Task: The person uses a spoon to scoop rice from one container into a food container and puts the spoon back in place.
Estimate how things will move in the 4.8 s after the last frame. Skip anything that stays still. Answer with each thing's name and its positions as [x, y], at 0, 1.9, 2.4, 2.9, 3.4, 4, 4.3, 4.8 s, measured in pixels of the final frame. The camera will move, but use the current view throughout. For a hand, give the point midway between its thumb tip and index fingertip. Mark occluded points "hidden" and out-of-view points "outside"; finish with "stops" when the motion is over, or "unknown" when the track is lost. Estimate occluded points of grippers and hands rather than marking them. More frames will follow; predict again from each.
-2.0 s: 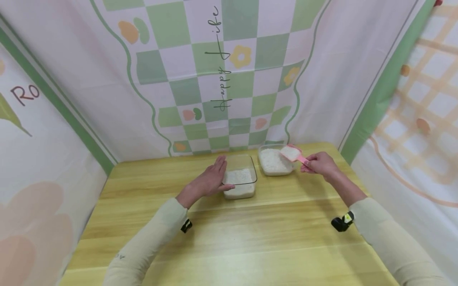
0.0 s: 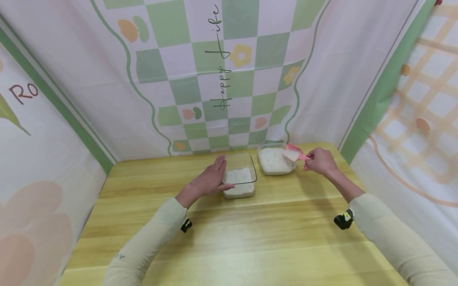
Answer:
pink plastic scoop: [295, 154] [294, 154] [293, 155] [287, 155] [269, 155] [244, 162] [242, 171] [240, 183]
right hand: [315, 162] [314, 161] [316, 162] [309, 162] [293, 159] [266, 160] [259, 164] [249, 172]

